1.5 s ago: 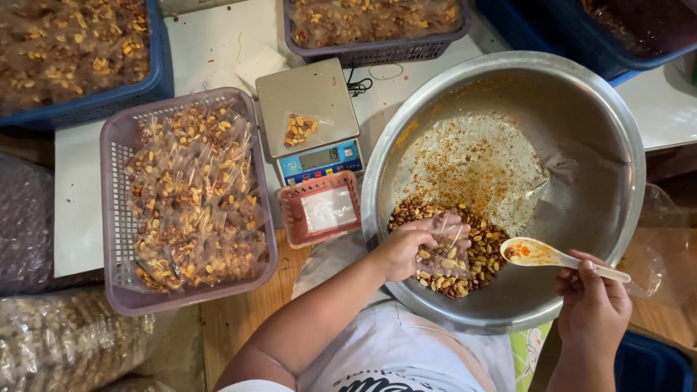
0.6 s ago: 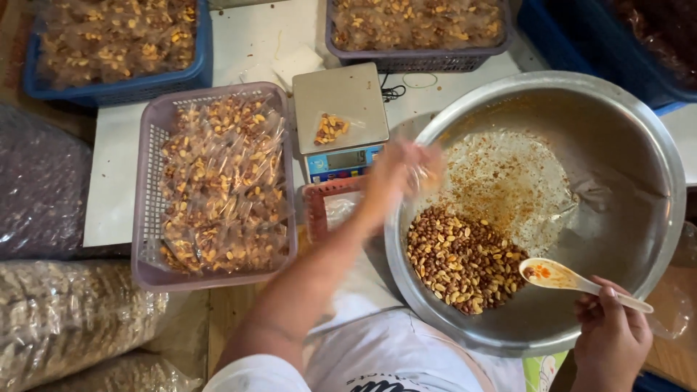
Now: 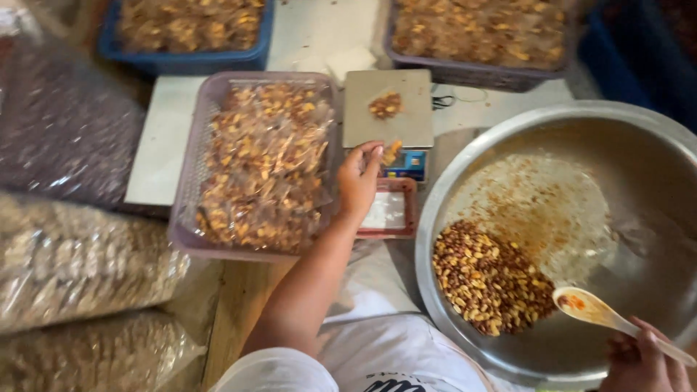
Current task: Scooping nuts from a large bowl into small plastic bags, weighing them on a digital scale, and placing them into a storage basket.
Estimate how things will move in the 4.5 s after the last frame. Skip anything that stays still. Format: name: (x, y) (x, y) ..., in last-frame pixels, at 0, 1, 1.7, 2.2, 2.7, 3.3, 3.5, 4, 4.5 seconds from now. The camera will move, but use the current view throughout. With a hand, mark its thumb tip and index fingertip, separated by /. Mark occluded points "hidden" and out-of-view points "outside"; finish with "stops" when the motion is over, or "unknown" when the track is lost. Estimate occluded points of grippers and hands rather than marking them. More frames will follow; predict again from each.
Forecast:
white plastic soup spoon: (610, 318) (516, 308) (553, 276) (565, 276) (596, 293) (600, 302) (588, 293) (554, 272) (500, 287)
small clear bag of nuts: (386, 106) (386, 106) (386, 106) (386, 106) (386, 106) (372, 129) (284, 164) hidden hidden
small clear bag of nuts: hidden hidden (436, 244) (480, 270) (409, 196) (393, 149) (369, 119) stops
left hand: (377, 151)/(380, 147) (378, 221)/(380, 207) (465, 232)/(471, 246) (507, 290)/(506, 279) (424, 196)/(430, 196) (379, 132)/(366, 116) (288, 157)/(287, 146) (361, 204)/(360, 181) (387, 209)/(395, 197)
right hand: (641, 330)/(631, 320) (525, 306)/(520, 306) (582, 279)/(570, 275) (594, 297)/(580, 282) (627, 310)/(622, 301) (633, 321)/(628, 311) (622, 310)/(615, 300) (570, 289)/(562, 277) (521, 290)/(511, 291)

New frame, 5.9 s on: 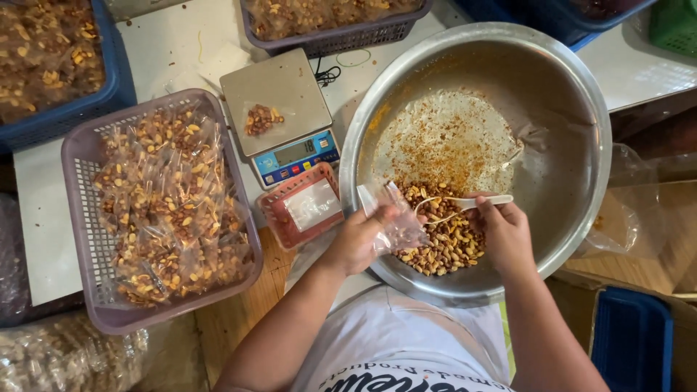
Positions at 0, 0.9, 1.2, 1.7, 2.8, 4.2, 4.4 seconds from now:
white plastic soup spoon: (460, 205) (488, 190) (501, 183) (507, 229) (512, 211) hidden (523, 195)
small clear bag of nuts: (262, 119) (262, 119) (262, 119) hidden (436, 232) (133, 206) (157, 216)
small clear bag of nuts: (393, 220) (424, 220) (427, 218) (273, 100) (278, 98) hidden hidden
left hand: (390, 204)/(403, 214) (433, 238)/(436, 213) (431, 221)/(439, 207) (282, 98)/(284, 86) (448, 259)/(454, 210) (124, 201)/(108, 204) (153, 213)/(138, 210)
right hand: (481, 198)/(472, 201) (510, 190)/(498, 184) (533, 180)/(520, 178) (531, 230)/(520, 226) (540, 219)/(531, 209) unknown

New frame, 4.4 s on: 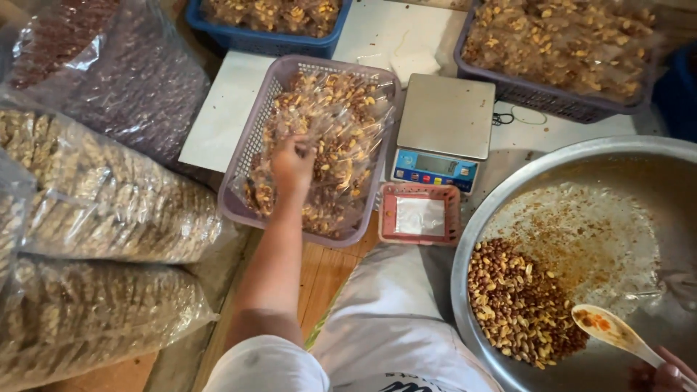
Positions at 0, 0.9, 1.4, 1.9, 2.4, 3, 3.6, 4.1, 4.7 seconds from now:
white plastic soup spoon: (626, 336) (543, 329) (583, 327) (659, 327) (681, 327) (546, 330) (564, 307) (576, 311) (548, 311)
small clear bag of nuts: hidden hidden (533, 234) (581, 304) (575, 308) (492, 130) (475, 125) stops
small clear bag of nuts: hidden hidden hidden hidden hidden hidden hidden (478, 199) (535, 268)
left hand: (314, 145)/(307, 137) (433, 190)/(442, 193) (508, 221)/(530, 227) (563, 316)/(560, 312) (550, 326)/(558, 304) (489, 131)/(489, 127) (420, 223)/(422, 213) (466, 184)/(470, 212) (521, 258)/(531, 270)
right hand: (655, 335)/(631, 327) (557, 329)/(545, 336) (613, 336)/(599, 330) (696, 344)/(677, 332) outside (558, 332)/(547, 329) (593, 318)/(579, 308) (607, 321)/(594, 312) (564, 317)/(550, 314)

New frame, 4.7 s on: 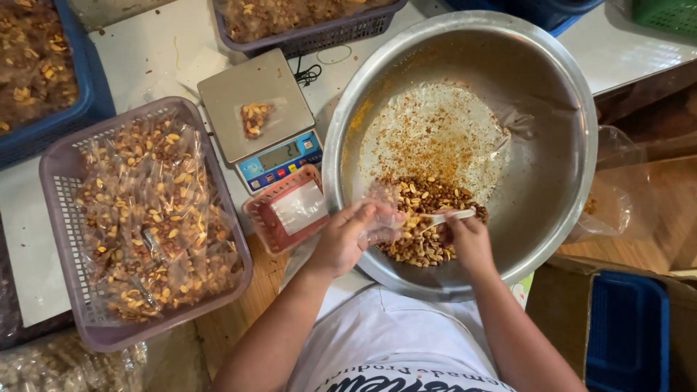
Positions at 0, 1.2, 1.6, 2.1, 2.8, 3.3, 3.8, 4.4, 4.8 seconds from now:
white plastic soup spoon: (438, 219) (527, 214) (524, 210) (512, 215) (461, 229) (451, 228) (489, 213) (511, 218) (521, 223)
small clear bag of nuts: (256, 119) hidden (270, 146) (381, 209) (269, 153) (240, 98) (247, 130) stops
small clear bag of nuts: (380, 215) (254, 103) (242, 103) (242, 103) (242, 103) (242, 103) (414, 243) (290, 160) hidden
left hand: (372, 208)/(386, 211) (259, 96)/(262, 90) (269, 141)/(266, 138) (370, 202)/(374, 195) (272, 147)/(284, 138) (261, 96)/(231, 76) (418, 267)/(424, 218) (289, 152)/(298, 147) (265, 137)/(274, 123)
right hand: (450, 216)/(441, 220) (553, 221)/(547, 213) (552, 216)/(543, 209) (539, 222)/(530, 214) (480, 223)/(469, 222) (471, 225)/(464, 224) (514, 211)/(500, 208) (536, 214)/(526, 210) (543, 217)/(538, 213)

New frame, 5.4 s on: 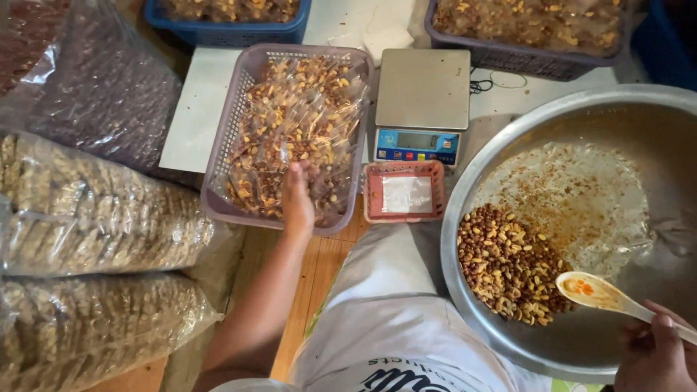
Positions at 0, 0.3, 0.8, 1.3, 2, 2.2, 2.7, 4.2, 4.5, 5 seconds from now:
white plastic soup spoon: (619, 303) (601, 300) (529, 246) (558, 276) (612, 268) (614, 269) (531, 296) (590, 275) (618, 271) (641, 291)
small clear bag of nuts: hidden hidden hidden (488, 226) (526, 262) (526, 262) (453, 104) (437, 105) stops
small clear bag of nuts: hidden hidden hidden hidden hidden hidden hidden (527, 251) (532, 265) (517, 218)
left hand: (300, 168)/(314, 164) (414, 197)/(414, 187) (405, 197)/(413, 181) (493, 220)/(501, 216) (535, 282)/(530, 272) (523, 282)/(530, 256) (460, 104)/(459, 113) (528, 257)/(524, 255) (536, 280)/(539, 272) (513, 208)/(526, 220)
right hand: (661, 316)/(649, 305) (624, 310)/(623, 298) (538, 254)/(539, 245) (580, 277)/(569, 277) (638, 286)/(633, 277) (633, 295)/(618, 287) (544, 298)/(535, 303) (621, 284)/(609, 279) (646, 288)/(632, 282) (672, 307)/(663, 297)

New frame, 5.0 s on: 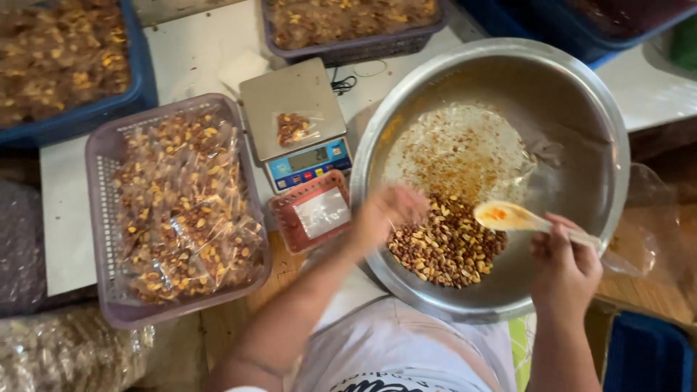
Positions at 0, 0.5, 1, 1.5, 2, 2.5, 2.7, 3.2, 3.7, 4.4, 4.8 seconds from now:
white plastic soup spoon: (530, 222) (540, 246) (522, 244) (533, 254) (520, 252) (530, 254) (519, 248) (520, 252) (504, 257) (510, 234) (528, 233)
small clear bag of nuts: (294, 127) (300, 129) (388, 189) (428, 240) (298, 148) (273, 131) (273, 131) (273, 131) (335, 173) (430, 238) (448, 252)
small clear bag of nuts: (405, 207) (284, 105) (284, 105) (284, 105) (284, 105) (333, 126) (382, 185) (416, 244) (274, 121) (267, 112) (267, 112)
left hand: (401, 197)/(415, 204) (323, 137)/(292, 113) (383, 181)/(383, 165) (425, 221)/(446, 218) (308, 139)/(315, 135) (338, 121)/(319, 107) (373, 172)/(384, 169) (412, 214)/(426, 226) (290, 113)/(287, 103) (429, 253)/(441, 225) (453, 272)/(465, 238)
right hand: (556, 226)/(548, 220) (564, 250)/(556, 245) (547, 244)/(537, 240) (558, 256)/(548, 251) (544, 252)/(536, 247) (554, 257)/(544, 251) (544, 251)/(536, 246) (545, 255)/(536, 249) (519, 263)/(511, 257) (538, 237)/(527, 228) (558, 236)/(547, 230)

